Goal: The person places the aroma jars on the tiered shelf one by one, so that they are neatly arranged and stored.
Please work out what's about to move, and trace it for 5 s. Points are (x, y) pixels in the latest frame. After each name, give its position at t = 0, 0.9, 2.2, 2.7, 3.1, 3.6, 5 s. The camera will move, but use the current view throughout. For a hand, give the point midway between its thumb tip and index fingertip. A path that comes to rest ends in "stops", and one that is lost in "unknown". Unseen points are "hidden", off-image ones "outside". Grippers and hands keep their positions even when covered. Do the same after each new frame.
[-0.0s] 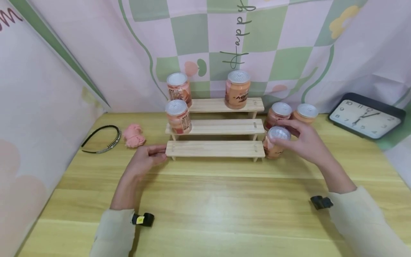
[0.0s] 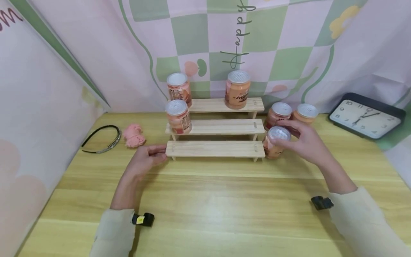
orange aroma jar with silver lid: (276, 143) (278, 142) (274, 124) (257, 120) (246, 118) (241, 116) (238, 117)
right hand: (283, 132) (286, 134) (282, 115) (265, 109) (252, 108) (246, 105) (259, 103)

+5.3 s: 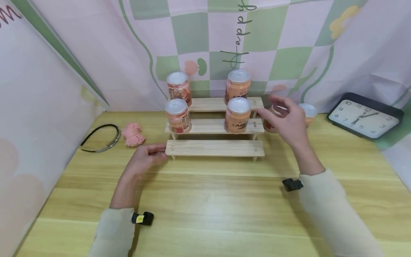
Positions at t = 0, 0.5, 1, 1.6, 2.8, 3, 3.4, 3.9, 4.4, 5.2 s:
orange aroma jar with silver lid: (306, 116) (306, 116) (306, 116) (301, 119) (301, 118) (303, 117) (298, 119) (286, 123) (270, 128) (245, 134)
right hand: (273, 103) (303, 101) (317, 103) (317, 108) (316, 108) (317, 108) (313, 111) (303, 114) (287, 119) (261, 126)

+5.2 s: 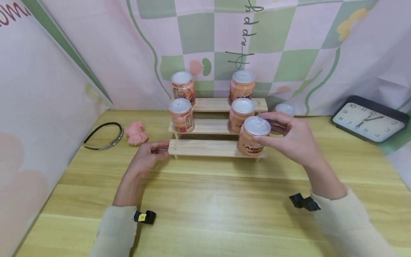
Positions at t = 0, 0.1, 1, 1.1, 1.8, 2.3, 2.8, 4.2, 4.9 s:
orange aroma jar with silver lid: (253, 136) (250, 137) (215, 143) (211, 143) (196, 141) (185, 142) (181, 142) stops
right hand: (265, 127) (262, 128) (224, 135) (220, 135) (203, 134) (191, 136) (187, 137) (222, 127) (255, 117)

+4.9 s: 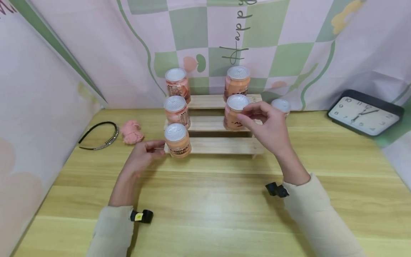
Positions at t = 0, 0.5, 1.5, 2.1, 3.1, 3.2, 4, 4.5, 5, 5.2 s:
peach-pink aroma jar with red label: (278, 110) (278, 110) (277, 115) (277, 115) (284, 113) (284, 113) (281, 116) (270, 121) (260, 126) (256, 127)
right hand: (250, 114) (273, 104) (289, 104) (286, 105) (295, 102) (296, 103) (293, 105) (281, 111) (273, 116) (268, 119)

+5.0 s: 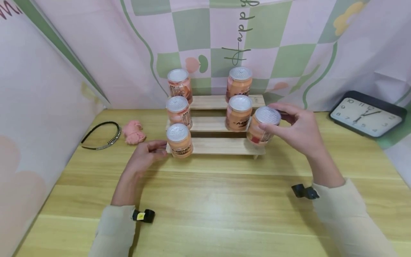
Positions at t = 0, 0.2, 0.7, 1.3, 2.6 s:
peach-pink aroma jar with red label: (263, 126) (258, 128) (248, 134) (239, 140) (237, 141)
right hand: (274, 117) (270, 119) (258, 127) (247, 134) (246, 136)

